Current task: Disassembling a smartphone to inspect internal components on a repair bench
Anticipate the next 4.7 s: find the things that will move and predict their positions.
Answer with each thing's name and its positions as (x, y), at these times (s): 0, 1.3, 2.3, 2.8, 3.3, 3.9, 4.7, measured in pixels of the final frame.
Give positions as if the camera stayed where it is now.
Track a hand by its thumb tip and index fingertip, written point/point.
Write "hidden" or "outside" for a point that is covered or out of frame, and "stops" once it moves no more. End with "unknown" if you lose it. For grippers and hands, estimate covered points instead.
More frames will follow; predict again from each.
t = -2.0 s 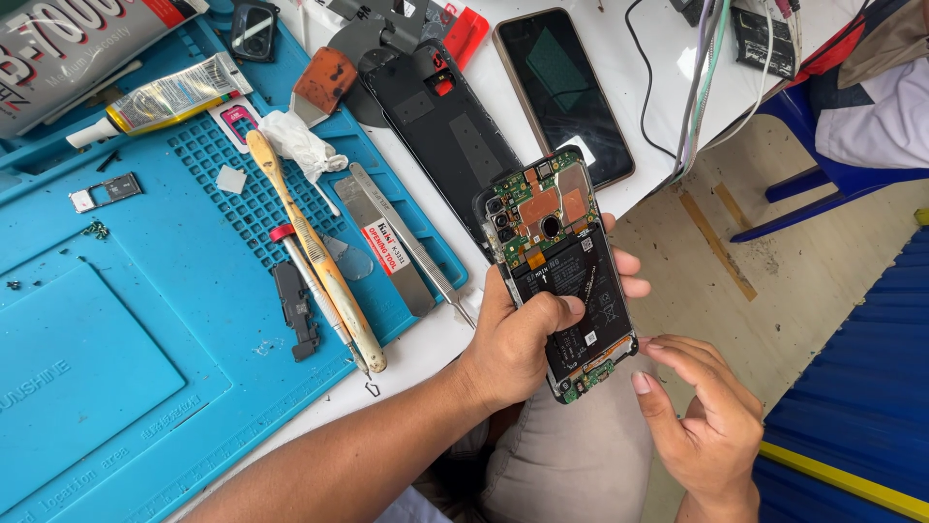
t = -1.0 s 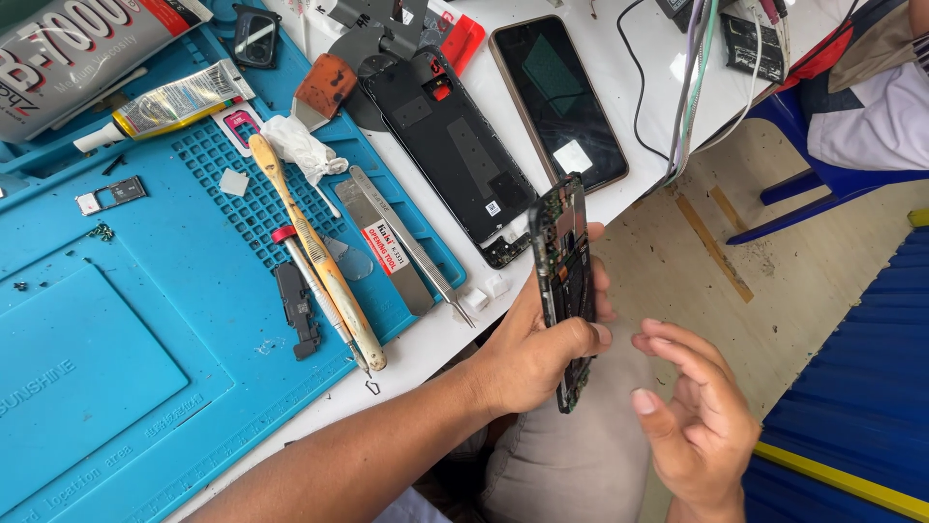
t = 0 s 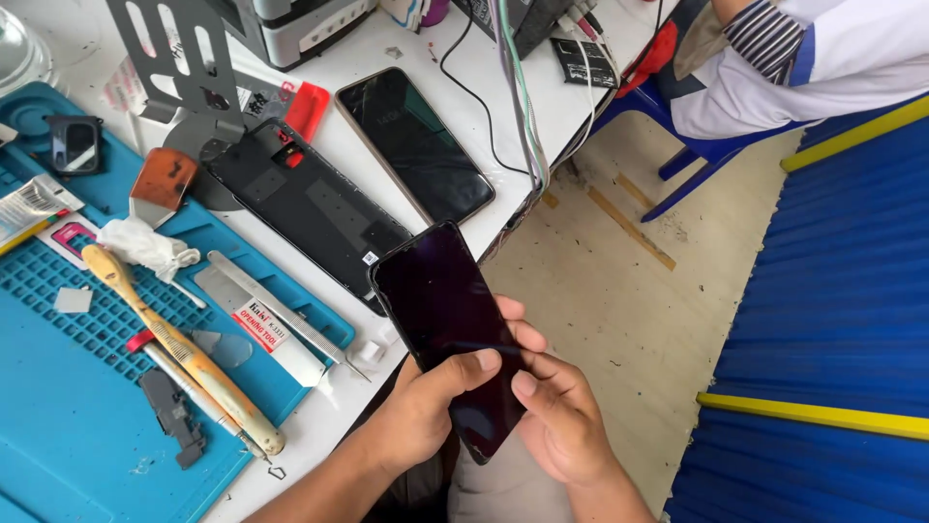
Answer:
opened smartphone with exposed battery and circuit board: (451, 337) (465, 340) (486, 362) (492, 369) (497, 377) (492, 370) (492, 367)
left hand: (491, 359)/(520, 311) (501, 368)/(485, 267) (481, 412)/(536, 355) (494, 415)/(549, 355) (500, 423)/(558, 358) (500, 411)/(526, 387) (496, 411)/(552, 354)
right hand: (520, 377)/(485, 347) (452, 458)/(474, 383) (583, 363)/(612, 341) (577, 365)/(583, 347) (585, 359)/(608, 332) (577, 367)/(590, 346) (598, 363)/(624, 340)

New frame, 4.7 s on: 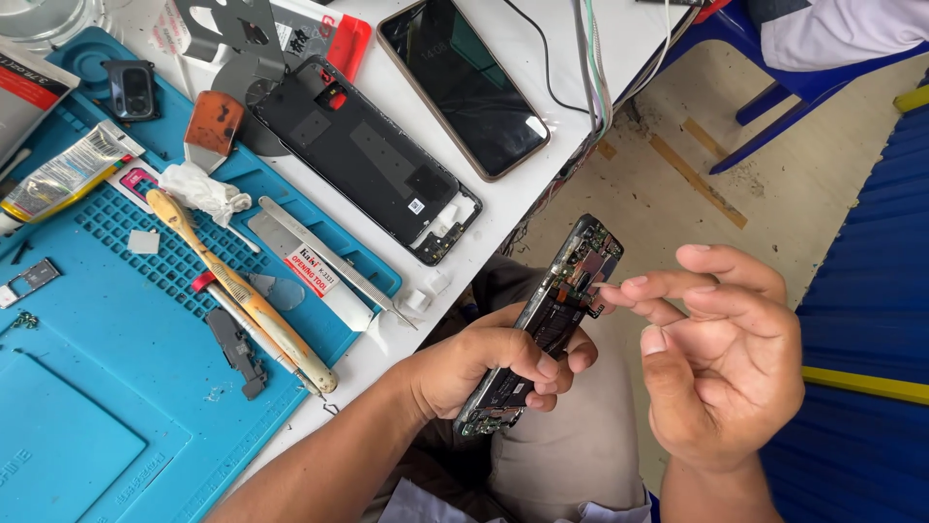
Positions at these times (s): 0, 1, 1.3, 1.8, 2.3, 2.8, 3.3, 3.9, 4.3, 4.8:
left hand: (545, 371)/(608, 315) (540, 376)/(614, 320) (544, 378)/(610, 327) (546, 377)/(608, 320) (550, 383)/(613, 333) (548, 374)/(596, 335) (550, 380)/(621, 287) (551, 385)/(624, 314) (552, 387)/(623, 318) (553, 387)/(624, 328)
right hand: (661, 327)/(696, 303) (647, 323)/(671, 281) (644, 317)/(666, 279) (642, 333)/(660, 289) (633, 321)/(659, 281) (632, 311)/(666, 276) (640, 314)/(669, 278) (640, 321)/(663, 283) stops

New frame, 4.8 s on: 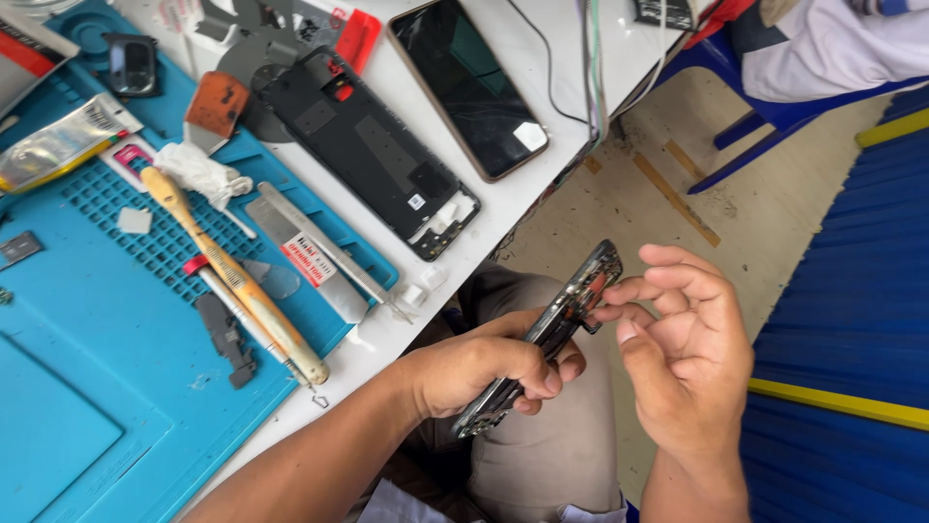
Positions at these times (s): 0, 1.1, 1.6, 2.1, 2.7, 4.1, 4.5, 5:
opened smartphone with exposed battery and circuit board: (540, 338) (543, 342) (543, 341) (542, 339) (540, 340) (545, 354) stops
left hand: (547, 385)/(615, 330) (549, 387)/(614, 325) (547, 387)/(614, 330) (549, 384)/(609, 337) (550, 382)/(586, 350) (558, 398)/(611, 352) (558, 405)/(622, 346) (563, 403)/(615, 352)
right hand: (629, 320)/(652, 285) (627, 325)/(649, 288) (628, 326)/(650, 289) (652, 353)/(696, 316) (637, 360)/(674, 321) (642, 358)/(669, 311) (640, 352)/(670, 309) (639, 351)/(676, 307)

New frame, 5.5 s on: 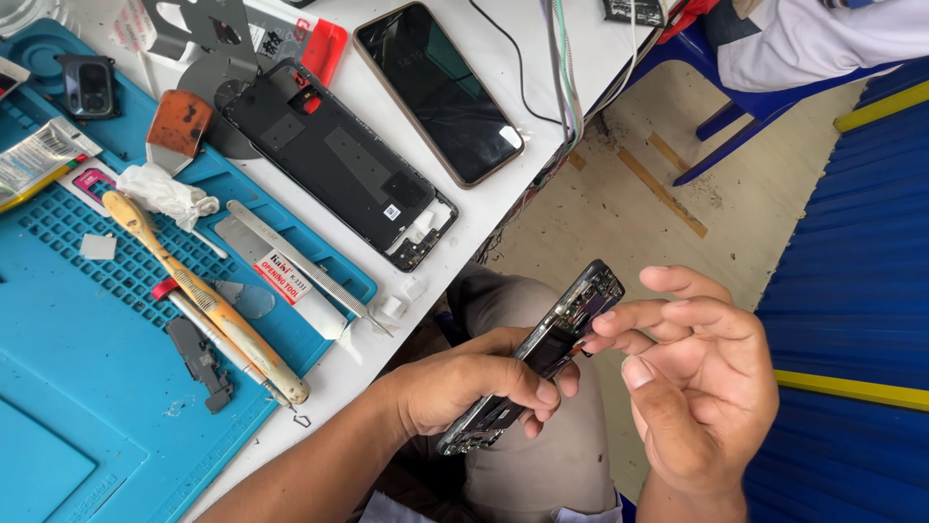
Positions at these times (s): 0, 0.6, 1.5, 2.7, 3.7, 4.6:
left hand: (543, 399)/(580, 382) (544, 391)/(591, 348) (546, 331)/(571, 374) (520, 332)/(603, 376) (516, 326)/(603, 390) (535, 326)/(580, 373)
right hand: (633, 362)/(674, 318) (615, 335)/(643, 294) (603, 328)/(626, 293) (654, 334)/(665, 317) (650, 339)/(665, 319) (598, 315)/(613, 305)

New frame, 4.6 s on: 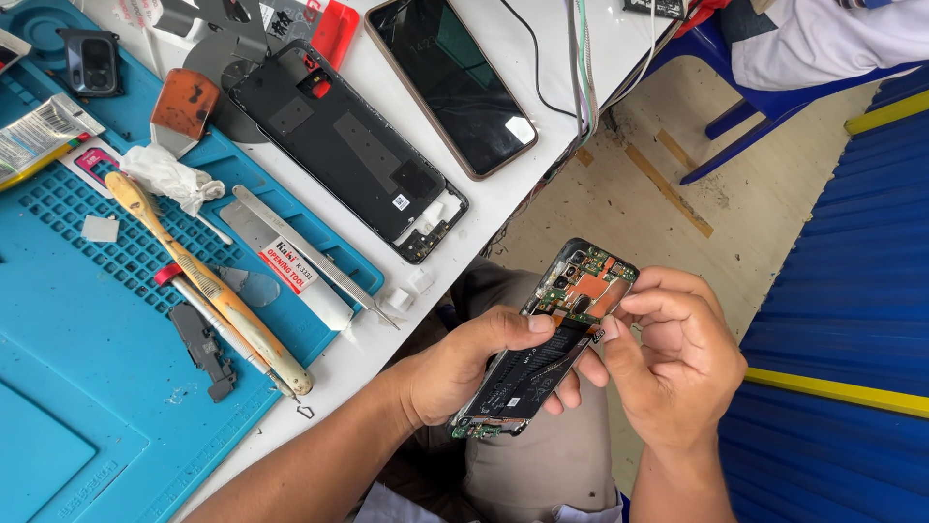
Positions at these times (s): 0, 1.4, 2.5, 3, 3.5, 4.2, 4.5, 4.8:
opened smartphone with exposed battery and circuit board: (544, 338) (552, 337) (571, 338) (568, 335) (575, 341) stops
left hand: (550, 324)/(593, 373) (571, 341)/(550, 292) (588, 359)/(588, 345) (584, 341)/(609, 325) (597, 362)/(618, 334) (596, 374)/(589, 314) (602, 385)/(581, 306) (594, 377)/(582, 302)
right hand: (613, 315)/(629, 304) (584, 299)/(583, 305) (606, 320)/(598, 324) (606, 303)/(597, 312) (609, 308)/(606, 312) (611, 330)/(604, 334) (618, 335)/(605, 341) (609, 320)/(608, 342)

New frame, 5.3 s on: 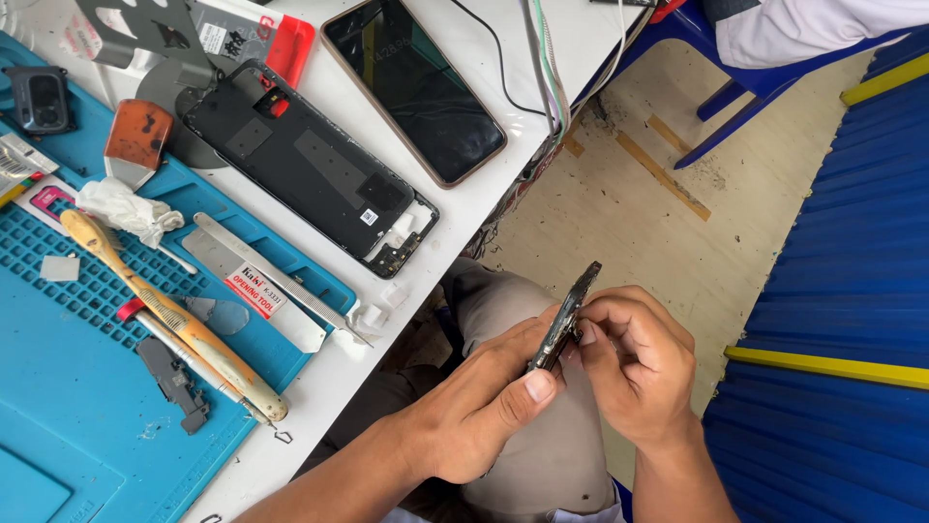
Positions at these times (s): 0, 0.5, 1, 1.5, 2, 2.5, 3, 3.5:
opened smartphone with exposed battery and circuit board: (552, 346) (559, 352) (555, 352) (558, 355) (555, 360) (534, 364) (534, 368) (529, 345)
left hand: (546, 377)/(599, 351) (552, 394)/(580, 311) (548, 391)/(589, 357) (553, 401)/(590, 334) (540, 396)/(595, 373) (509, 340)/(588, 373) (501, 343)/(594, 373) (524, 308)/(578, 319)
right hand: (589, 319)/(582, 324) (594, 315)/(585, 322) (591, 315)/(580, 325) (600, 321)/(582, 327) (605, 331)/(594, 336) (606, 335)/(603, 343) (611, 352)/(610, 360) (625, 307)/(632, 304)

